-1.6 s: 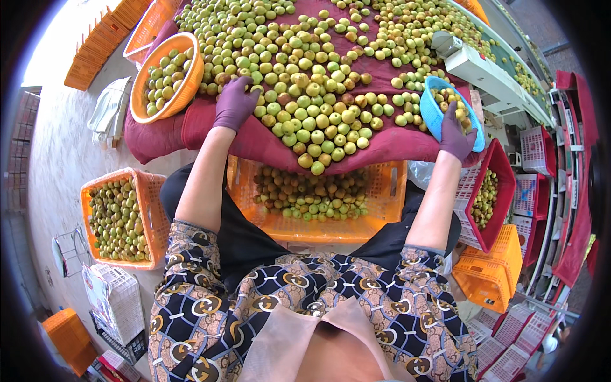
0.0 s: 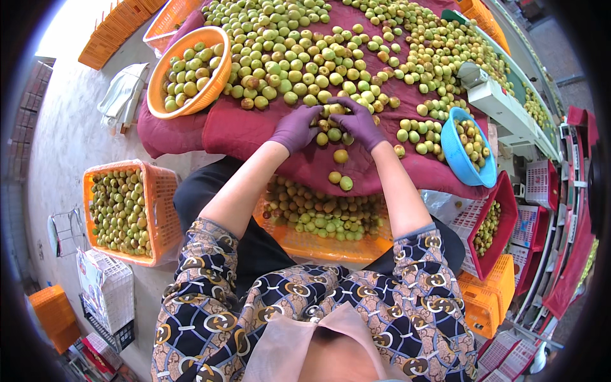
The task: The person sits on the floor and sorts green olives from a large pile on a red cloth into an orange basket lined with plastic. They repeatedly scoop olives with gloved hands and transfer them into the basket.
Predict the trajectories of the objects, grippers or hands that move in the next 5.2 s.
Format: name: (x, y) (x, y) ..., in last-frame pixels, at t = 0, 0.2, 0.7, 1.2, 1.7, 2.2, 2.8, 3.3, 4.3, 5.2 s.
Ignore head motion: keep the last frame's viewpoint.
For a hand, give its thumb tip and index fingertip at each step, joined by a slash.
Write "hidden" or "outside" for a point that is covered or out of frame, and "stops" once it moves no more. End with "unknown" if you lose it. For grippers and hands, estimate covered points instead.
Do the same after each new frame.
yellow-brown olive: (336, 111) (351, 126) (457, 150) hidden hidden hidden hidden hidden hidden hidden
yellow olive with dark blemish: hidden hidden hidden hidden hidden (378, 164) (378, 164) (378, 164) (474, 151) hidden
reddish-brown olive: hidden hidden hidden hidden hidden (366, 109) (456, 148) hidden hidden hidden
brownish olive: (393, 102) (393, 102) (393, 102) (393, 102) (393, 102) (393, 102) (393, 102) (393, 102) (393, 102) (387, 132)
left hand: (317, 129)/(321, 110) (331, 151)/(339, 132) (334, 173)/(355, 147) (284, 106)/(276, 76) (319, 154)/(332, 130) (316, 146)/(320, 139) (411, 132)/(410, 133) (387, 123)/(387, 119) (357, 114)/(364, 92) (328, 143)/(336, 120)
right hand: (330, 117)/(328, 99) (344, 132)/(343, 118) (471, 145)/(456, 138) (388, 148)/(387, 137) (358, 132)/(362, 131) (361, 114)/(365, 104) (468, 131)/(454, 125) (415, 129)/(405, 127) (484, 143)/(474, 132) (346, 156)/(346, 131)

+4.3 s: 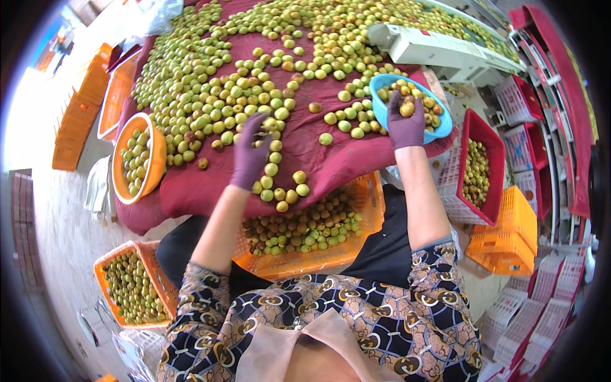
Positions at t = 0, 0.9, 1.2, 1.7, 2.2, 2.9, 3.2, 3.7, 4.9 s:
brownish olive: (315, 107) (310, 137) hidden hidden hidden hidden hidden hidden hidden
green-brown olive: (202, 163) (202, 163) (202, 163) (235, 166) hidden hidden hidden hidden hidden
bunch of green olives: hidden hidden hidden (287, 189) (293, 195) (293, 215) hidden hidden hidden
left hand: (271, 137)/(267, 115) (267, 170)/(266, 147) (277, 207)/(290, 185) (230, 173)/(217, 149) (272, 203)/(272, 161) (288, 221)/(292, 198) (249, 146)/(246, 133) (230, 56)/(223, 45) (240, 40)/(233, 32)
right hand: (416, 95)/(401, 90) (285, 176)/(278, 153) (307, 195)/(299, 191) (312, 151)/(313, 127) (298, 188)/(292, 172) (293, 214)/(293, 206) (299, 129)/(298, 116) (359, 46)/(365, 54) (354, 18)/(368, 13)

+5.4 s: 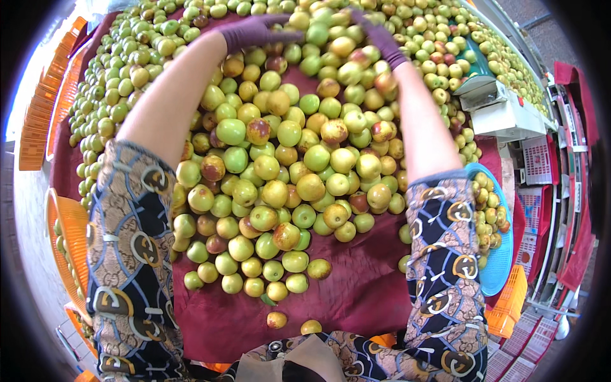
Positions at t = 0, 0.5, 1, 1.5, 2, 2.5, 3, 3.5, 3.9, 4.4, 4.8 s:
bunch of green olives: (329, 38) (259, 130) (251, 129) hidden hidden hidden hidden hidden hidden hidden hidden
dark red olive: hidden hidden hidden hidden hidden (259, 257) (501, 191) hidden hidden hidden hidden
left hand: (299, 39)/(288, 20) (218, 147)/(246, 112) (187, 144)/(178, 108) (193, 255)/(188, 237) (231, 280)/(242, 258) (193, 251)/(190, 240) (206, 261)/(202, 245) (233, 281)/(231, 269) (212, 268)/(192, 232) (217, 279)/(213, 246) (219, 279)/(207, 241)
right hand: (354, 15)/(348, 10) (283, 143)/(276, 106) (340, 132)/(346, 107) (302, 236)/(292, 221) (273, 282)/(263, 270) (262, 268)/(252, 253) (504, 205)/(490, 183) (311, 289)/(306, 281) (299, 179)/(294, 175) (429, 183)/(416, 177) (441, 167)/(429, 147)

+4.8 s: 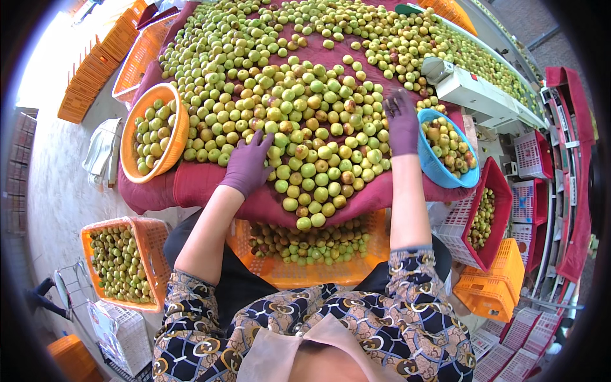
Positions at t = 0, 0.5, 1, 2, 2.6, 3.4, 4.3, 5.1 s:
handful of red-brown olives: hidden hidden (338, 94) (448, 178) hidden hidden hidden hidden
bunch of green olives: hidden hidden hidden hidden hidden (318, 184) (306, 198) hidden
left hand: (267, 169)/(270, 133) (265, 171)/(269, 135) (263, 168)/(272, 134) (264, 164)/(266, 131) (304, 192)/(313, 168) (288, 179)/(295, 155) (282, 187)/(292, 151) (248, 137)/(237, 111)
right hand: (403, 100)/(396, 92) (311, 137)/(303, 121) (340, 95)/(334, 90) (456, 172)/(449, 165) (322, 192)/(314, 166) (342, 165)/(338, 148) (326, 208)/(325, 170) (316, 155)/(316, 143)

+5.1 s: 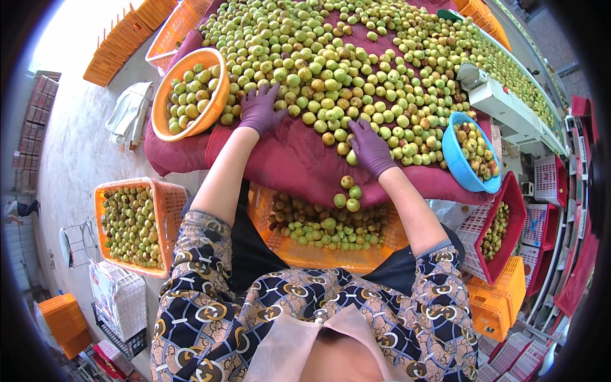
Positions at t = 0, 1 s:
left hand: (286, 111)/(278, 85) (324, 82)/(320, 62)
right hand: (350, 138)/(351, 127) (408, 152)/(403, 124)

